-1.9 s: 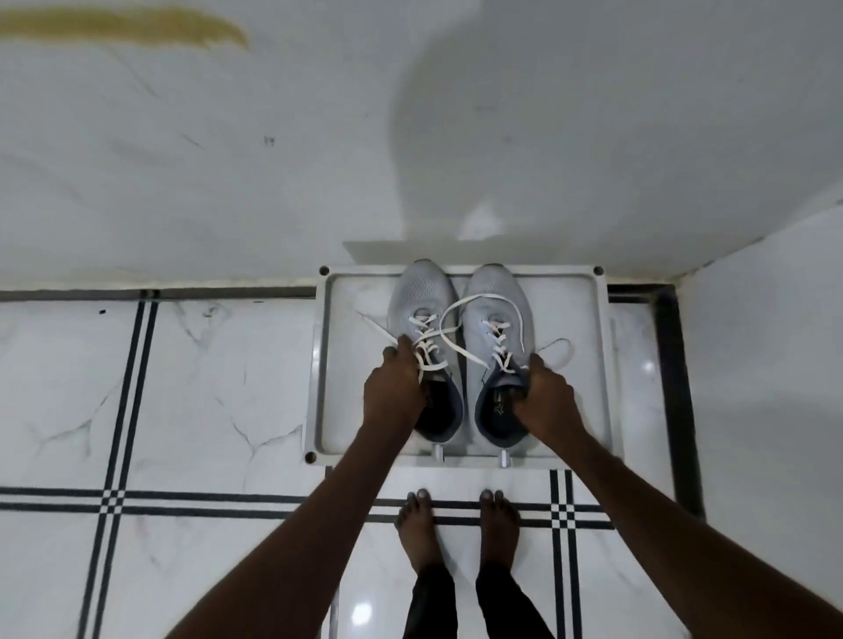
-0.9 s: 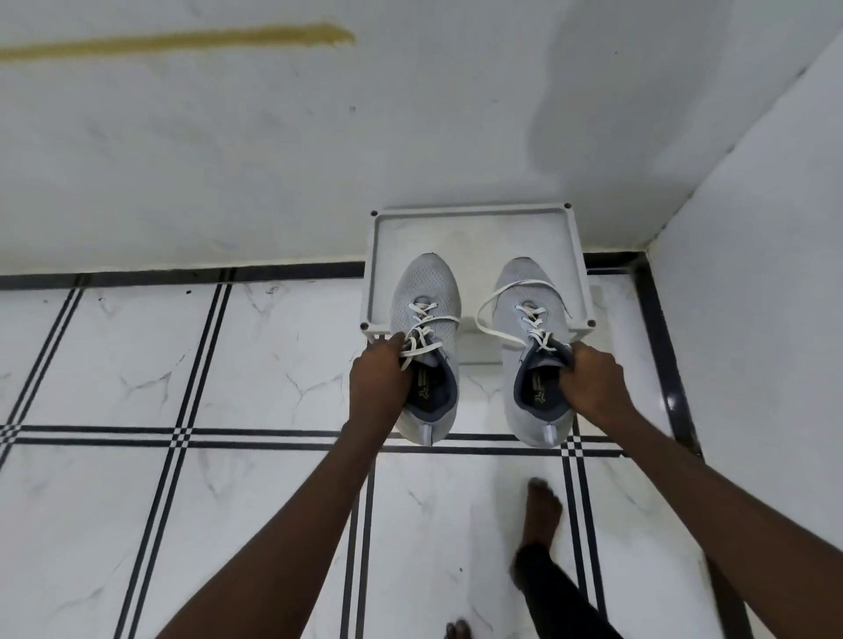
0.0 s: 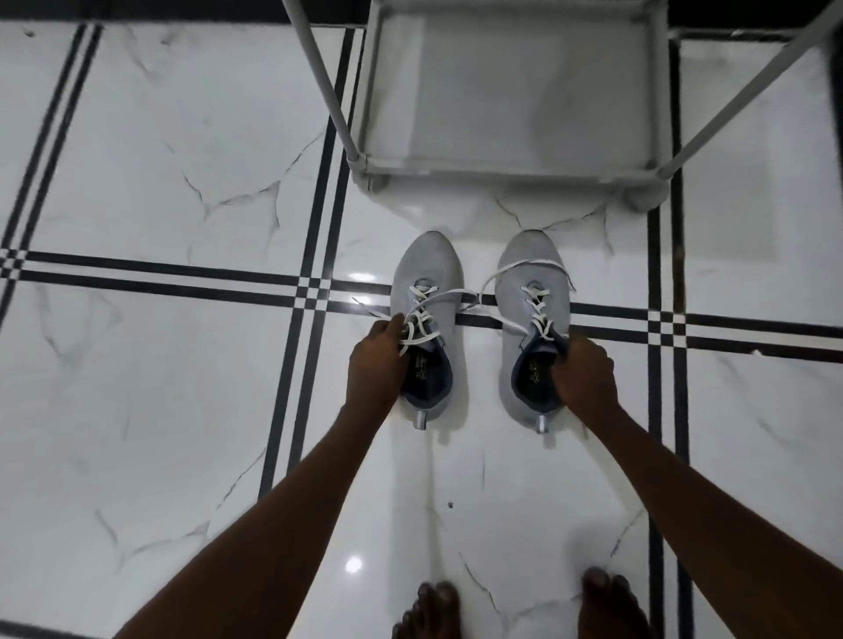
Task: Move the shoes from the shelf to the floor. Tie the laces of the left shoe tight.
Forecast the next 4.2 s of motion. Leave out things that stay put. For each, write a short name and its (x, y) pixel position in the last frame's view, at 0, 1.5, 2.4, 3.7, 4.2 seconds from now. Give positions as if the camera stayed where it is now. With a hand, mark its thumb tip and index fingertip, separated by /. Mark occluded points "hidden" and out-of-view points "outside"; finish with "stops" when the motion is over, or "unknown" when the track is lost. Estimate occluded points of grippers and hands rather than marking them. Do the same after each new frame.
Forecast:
grey sneaker with white laces: (425, 327) (408, 331) (405, 335) stops
left hand: (407, 350)/(403, 320) (339, 330)/(345, 316) (335, 344)/(348, 353) (411, 298)/(418, 298) (405, 293)/(404, 307)
right hand: (562, 361)/(566, 356) (463, 291)/(478, 252) (443, 326)/(459, 343) (400, 244)/(399, 244) (413, 267)/(405, 281)

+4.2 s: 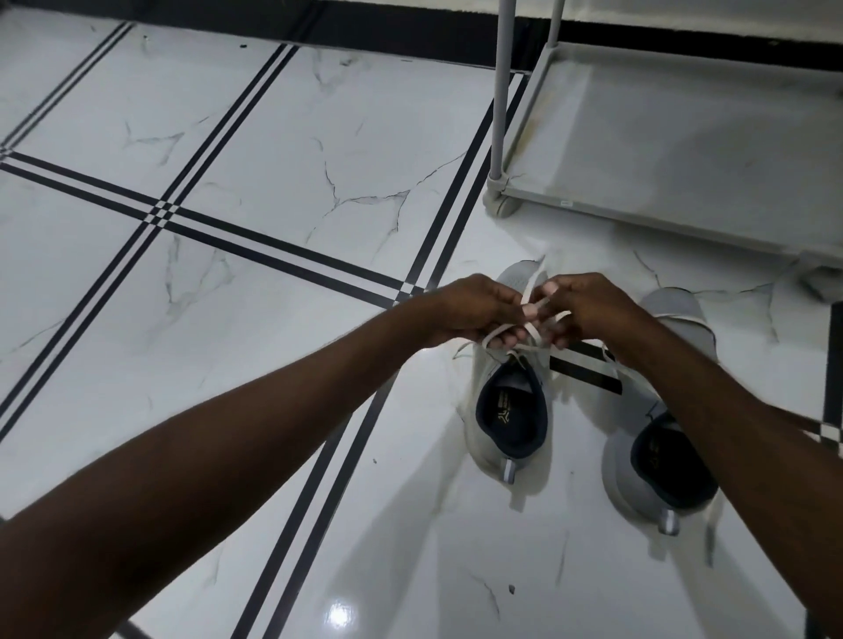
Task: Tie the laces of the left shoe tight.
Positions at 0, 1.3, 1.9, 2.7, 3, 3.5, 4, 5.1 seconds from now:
grey sneaker with white laces: (511, 366) (513, 362) (514, 361) (504, 358) (499, 351) stops
left hand: (534, 314)/(527, 330) (489, 351)/(491, 324) (466, 336)/(476, 345) (413, 332)/(425, 346) (465, 304)/(471, 310) (493, 288)/(500, 290) (498, 310)/(507, 313) (497, 310)/(493, 311)
right hand: (545, 290)/(530, 304) (561, 322)/(548, 318) (514, 356)/(539, 365) (552, 340)/(569, 357) (536, 325)/(537, 338) (506, 316)/(504, 312) (515, 310)/(502, 291) (519, 316)/(502, 311)

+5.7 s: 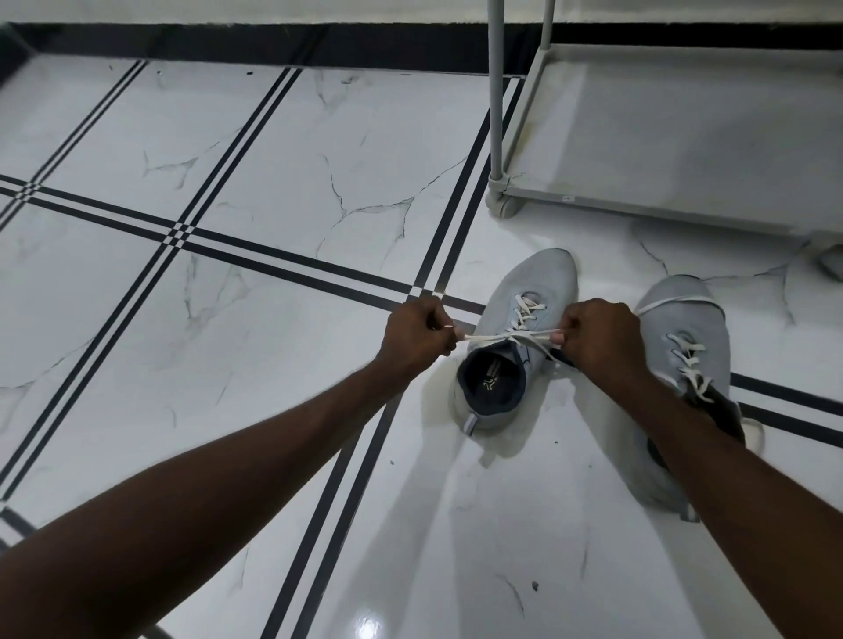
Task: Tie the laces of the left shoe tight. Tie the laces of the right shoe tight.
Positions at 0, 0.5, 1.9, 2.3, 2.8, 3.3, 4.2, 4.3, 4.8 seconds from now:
grey sneaker with white laces: (688, 389) (688, 389) (688, 389) (688, 389) (694, 389) (691, 396) (693, 401) (698, 399) (720, 398)
left hand: (457, 337)/(446, 336) (436, 335)/(448, 348) (467, 356)/(469, 348) (475, 328)/(462, 320) (648, 399)/(651, 370) (583, 375)/(594, 384) (659, 331)/(651, 347) (652, 347)/(628, 381) (699, 336)/(696, 319)
right hand: (555, 336)/(563, 338) (566, 337)/(573, 343) (535, 348)/(534, 351) (554, 357)/(558, 321) (709, 402)/(723, 396) (749, 416)/(760, 434) (763, 367)/(729, 359) (766, 361)/(735, 356) (777, 304)/(780, 307)

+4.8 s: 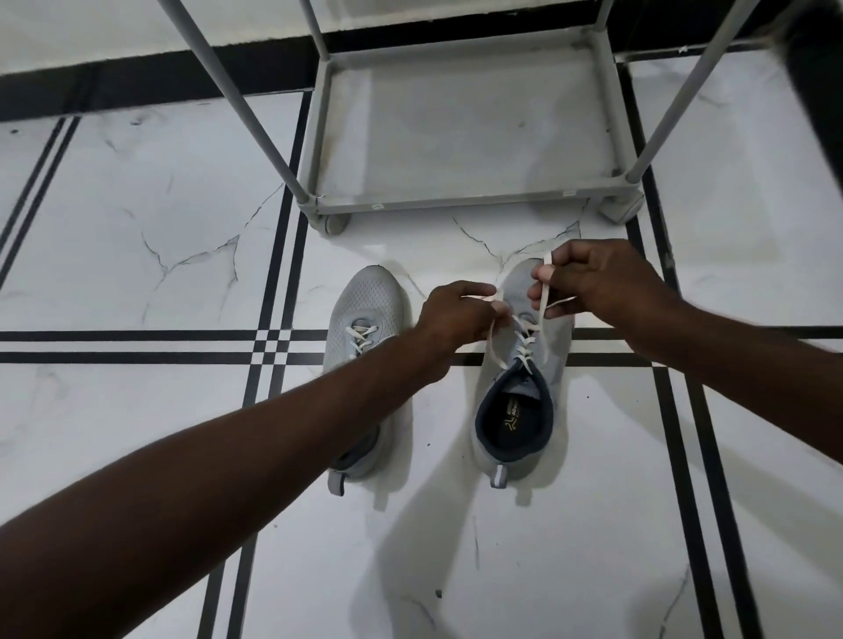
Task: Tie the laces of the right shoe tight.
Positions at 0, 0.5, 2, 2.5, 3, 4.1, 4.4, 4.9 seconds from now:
grey sneaker with white laces: (522, 369) (522, 368) (522, 366) (521, 367) (495, 359) (492, 345) stops
left hand: (501, 313)/(499, 297) (554, 312)/(549, 338) (513, 364)/(499, 345) (482, 368)/(486, 360) (430, 367)/(457, 357) (443, 310)/(445, 319) (488, 289)/(487, 298) (489, 321)/(495, 319)
right hand: (541, 272)/(543, 274) (537, 273)/(527, 296) (559, 367)/(556, 365) (545, 371)/(568, 401) (547, 357)/(548, 363) (538, 330)/(530, 333) (509, 325)/(501, 320) (506, 327)/(488, 303)

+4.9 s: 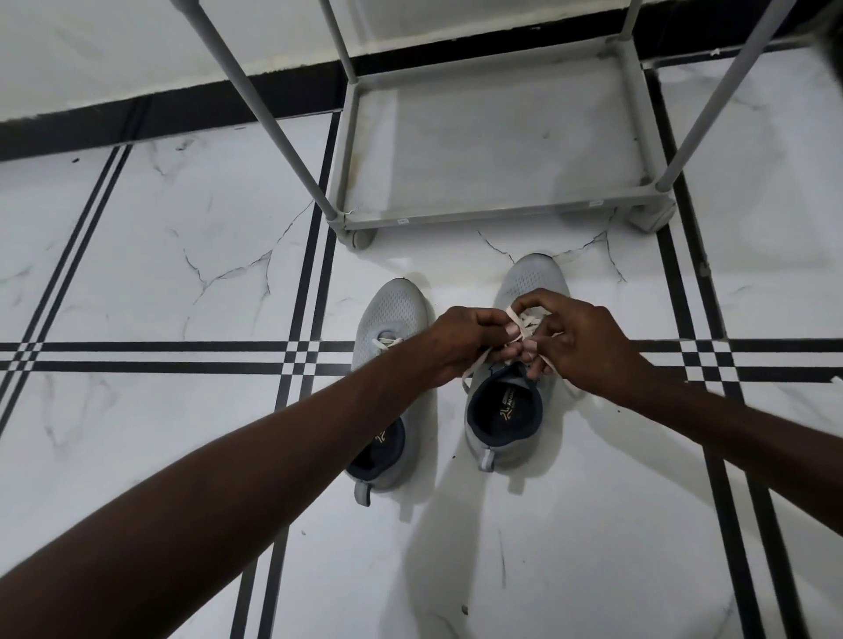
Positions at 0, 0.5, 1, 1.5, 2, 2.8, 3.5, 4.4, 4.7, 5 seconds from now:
left hand: (514, 334)/(520, 332) (516, 323)/(522, 333) (523, 347)/(511, 338) (468, 345)/(458, 350) (475, 373)/(466, 362) (484, 352)/(477, 353) (468, 376)/(474, 394) (470, 377)/(461, 389) (475, 387)/(469, 382) (413, 304)/(387, 299)
right hand: (531, 340)/(513, 316) (526, 340)/(538, 335) (533, 339)/(517, 340) (567, 349)/(570, 353) (547, 349)/(556, 344) (533, 348)/(578, 360) (538, 346)/(586, 364) (548, 361)/(534, 356) (549, 367)/(537, 363) (553, 370)/(577, 367)

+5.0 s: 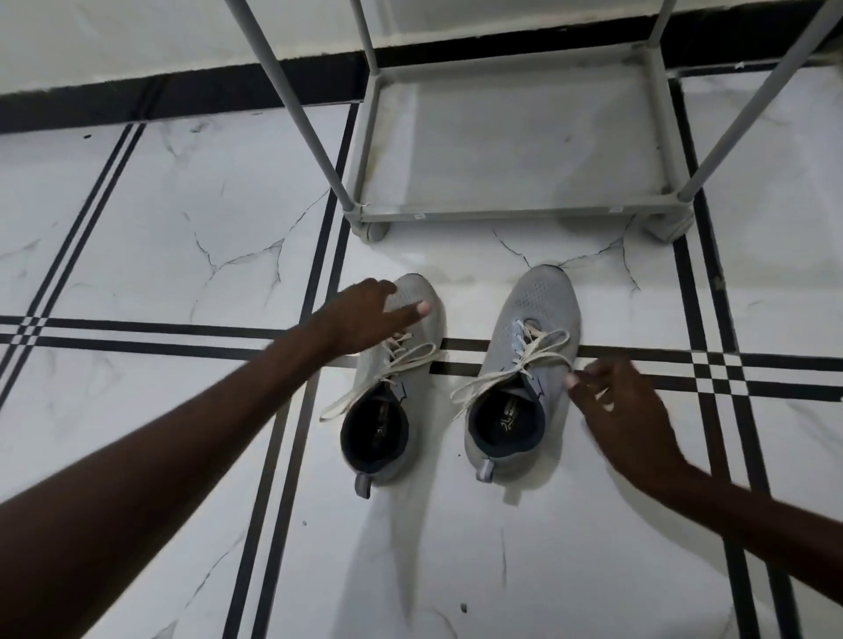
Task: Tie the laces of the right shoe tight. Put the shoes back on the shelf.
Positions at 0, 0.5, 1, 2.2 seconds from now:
grey sneaker with white laces: (391, 377) (404, 386) (405, 343) hidden
grey sneaker with white laces: (524, 369) (510, 389) (501, 336) hidden
left hand: (430, 301)/(401, 294) (386, 428)/(370, 401) (375, 399)/(374, 382) unknown
right hand: (567, 374)/(589, 373) (521, 438)/(540, 418) (529, 391)/(540, 379) unknown

